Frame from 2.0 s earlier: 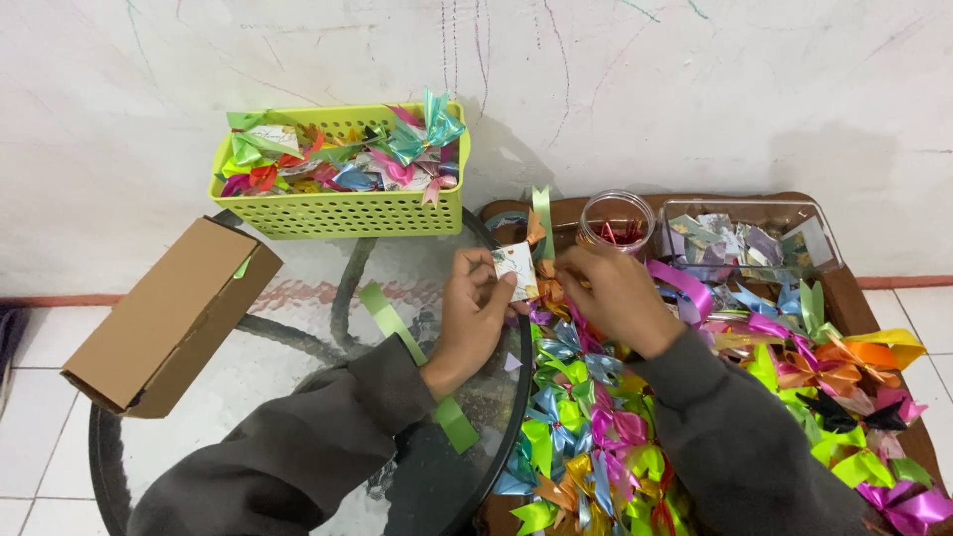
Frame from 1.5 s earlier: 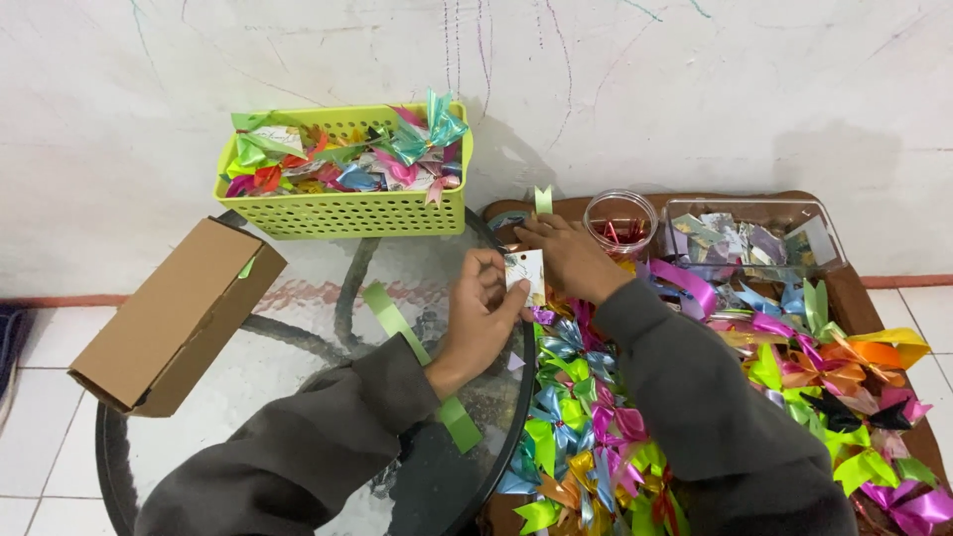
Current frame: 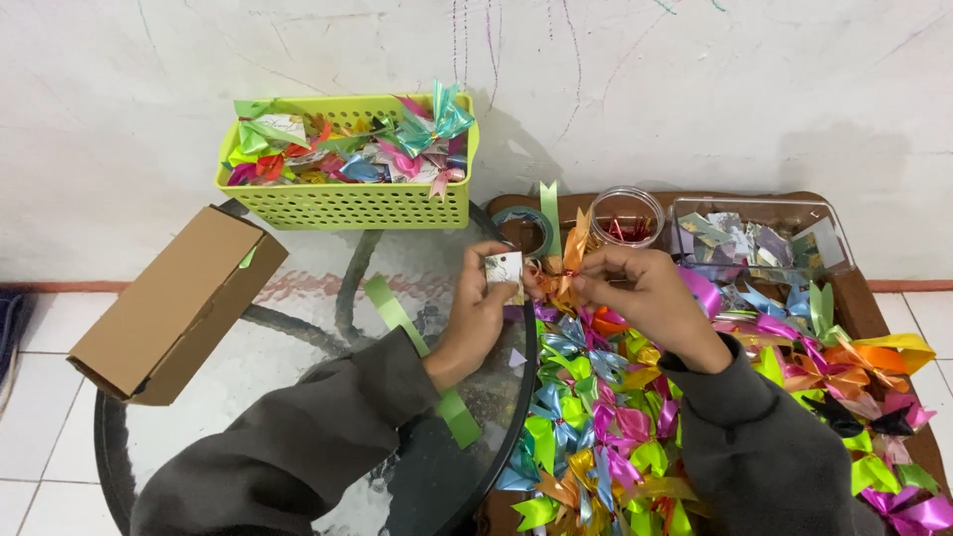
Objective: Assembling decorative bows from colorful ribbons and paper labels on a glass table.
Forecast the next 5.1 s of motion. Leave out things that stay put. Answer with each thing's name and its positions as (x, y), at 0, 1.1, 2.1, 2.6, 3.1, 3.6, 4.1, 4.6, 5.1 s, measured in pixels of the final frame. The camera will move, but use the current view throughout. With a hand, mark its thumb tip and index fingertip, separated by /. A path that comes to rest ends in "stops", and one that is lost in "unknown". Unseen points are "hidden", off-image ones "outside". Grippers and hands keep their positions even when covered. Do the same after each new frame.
white paper label with script: (505, 274) (519, 303) (514, 297) (516, 297) (517, 292) (529, 277) (544, 273) (549, 273) (543, 284)
left hand: (511, 285)/(507, 253) (549, 292)/(555, 292) (543, 299)/(553, 292) (546, 294)/(556, 294) (546, 286)/(555, 296) (530, 279)/(534, 274) (540, 281)/(544, 257) (526, 284)/(541, 263) (535, 277)/(549, 267)
right hand: (578, 285)/(570, 277) (559, 308)/(559, 302) (563, 307)/(556, 306) (566, 308)/(558, 309) (560, 304)/(554, 308) (560, 299)/(564, 292) (557, 294)/(562, 289) (557, 286)/(562, 281) (547, 292)/(552, 282)

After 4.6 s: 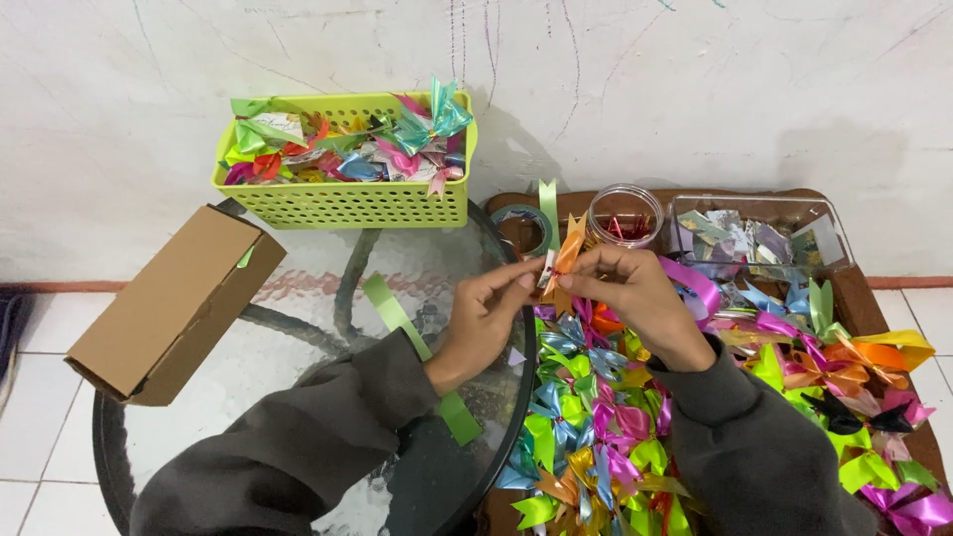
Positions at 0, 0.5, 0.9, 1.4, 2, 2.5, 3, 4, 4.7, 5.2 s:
white paper label with script: (546, 271) (540, 282) (540, 283) (578, 278) (578, 286) (583, 296) (584, 295) stops
left hand: (524, 282)/(538, 262) (532, 275)/(547, 265) (531, 276)/(547, 273) (534, 279)/(547, 277) (535, 276)/(546, 280) (538, 280)/(550, 287) (540, 287)/(542, 292) (547, 283)/(548, 284) (541, 287)/(544, 294) (546, 289)/(548, 305)
right hand: (554, 284)/(559, 279) (544, 290)/(549, 280) (545, 293)/(557, 277) (537, 290)/(551, 260) (529, 287)/(543, 291) (543, 292)/(553, 303) (546, 288)/(556, 297) (543, 285)/(556, 298) (548, 285)/(552, 289) (556, 288)/(557, 292)

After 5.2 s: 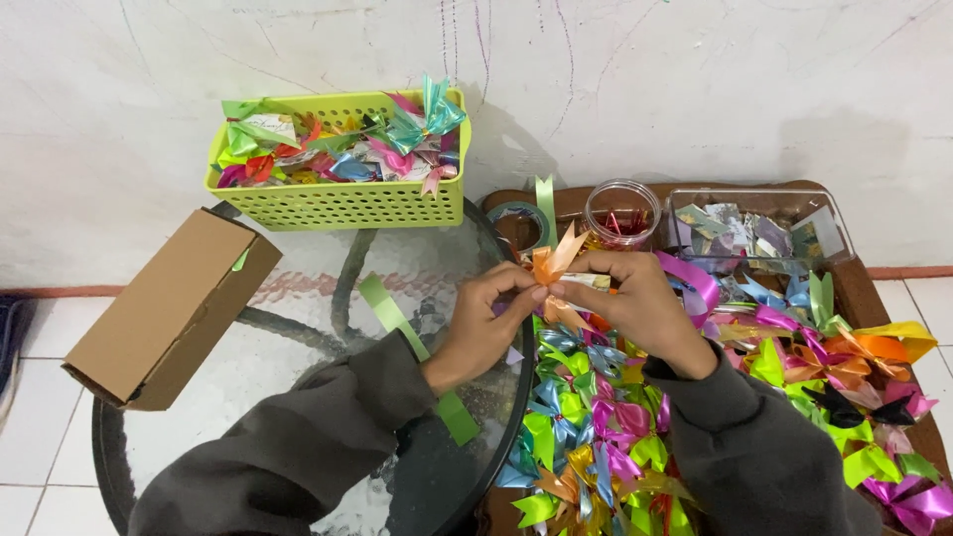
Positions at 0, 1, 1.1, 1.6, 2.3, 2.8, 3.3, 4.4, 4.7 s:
white paper label with script: (582, 284) (580, 286) (580, 288) (575, 291) (583, 273) (567, 225) (501, 173) (431, 142) (431, 142)
peach ribbon bow: (552, 275) (551, 274) (552, 275) (549, 277) (557, 262) (545, 203) (482, 146) (411, 120) (411, 120)
right hand: (553, 285)/(554, 289) (576, 271)/(564, 262) (579, 272)/(564, 264) (580, 282)/(566, 268) (584, 264)/(575, 251) (585, 229)/(575, 203) (520, 181)/(514, 161) (462, 149)/(457, 134) (475, 148)/(469, 138)

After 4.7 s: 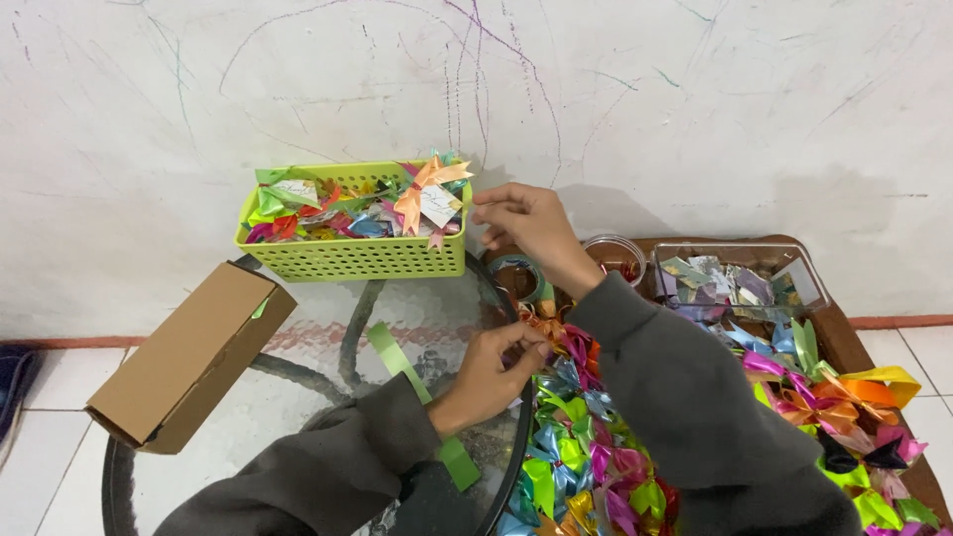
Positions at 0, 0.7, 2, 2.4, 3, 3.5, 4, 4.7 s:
right hand: (478, 211)/(473, 202) (613, 263)/(607, 256) (773, 286)/(780, 314) (752, 284)/(753, 269) (761, 285)/(752, 280) (760, 286)/(762, 281) (746, 282)/(763, 275) (736, 252)/(763, 267)

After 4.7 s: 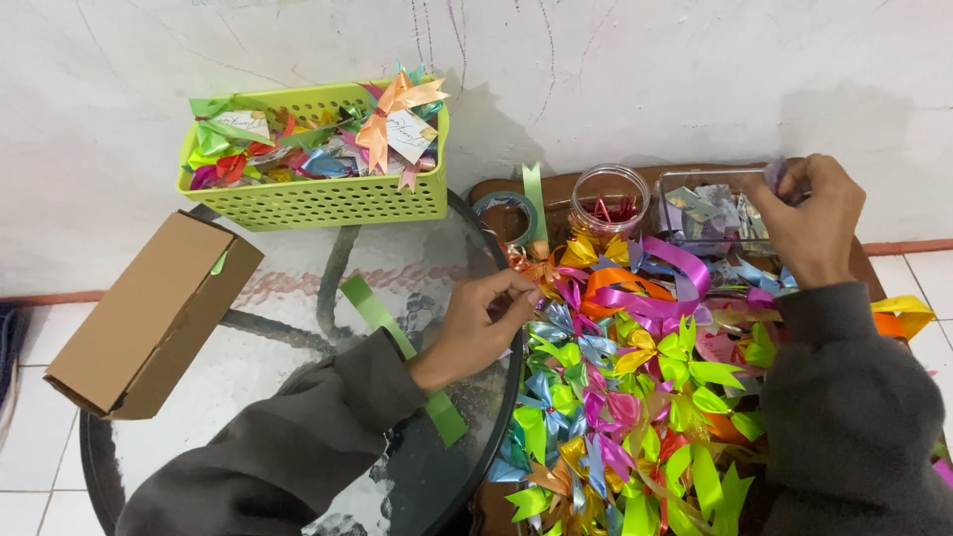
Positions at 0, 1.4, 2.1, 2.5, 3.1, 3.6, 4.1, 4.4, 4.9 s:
purple patterned paper label: (776, 176) (573, 322) (549, 293) (546, 296) (549, 298) (546, 300) (521, 303) (521, 305) (526, 292)
left hand: (539, 297)/(544, 305) (558, 321)/(563, 316) (554, 306)/(551, 262) (548, 299)/(541, 289) (549, 299)/(540, 292) (542, 303)/(534, 300) (539, 312)/(528, 307) (532, 308)/(515, 304) (540, 303)/(559, 297)
right hand: (752, 181)/(782, 196) (595, 324)/(585, 318) (576, 311)/(563, 296) (612, 273)/(601, 259) (610, 283)/(604, 259) (612, 285)/(611, 270) (615, 265)/(613, 249) (610, 259)/(605, 246) (603, 275)/(590, 264)

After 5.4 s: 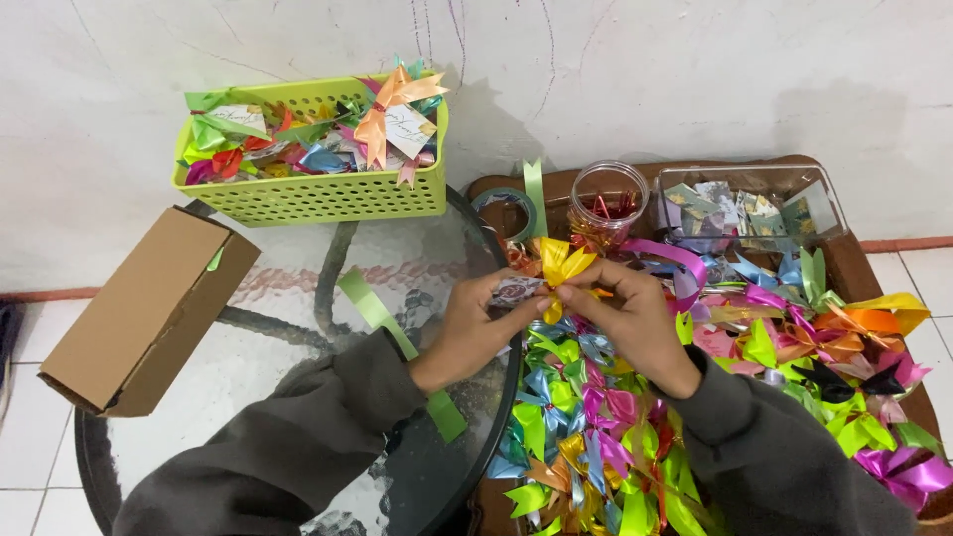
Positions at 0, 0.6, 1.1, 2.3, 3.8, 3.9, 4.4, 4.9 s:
left hand: (546, 296)/(550, 287) (543, 287)/(546, 287) (547, 295)/(550, 295) (549, 297)/(546, 307) (552, 301)/(553, 297) (563, 310)/(557, 298) (548, 301)/(552, 288) (549, 305)/(554, 290)
right hand: (564, 293)/(562, 285) (557, 301)/(552, 292) (561, 302)/(560, 292) (561, 300)/(563, 292) (547, 307)/(554, 292) (553, 306)/(560, 290) stops

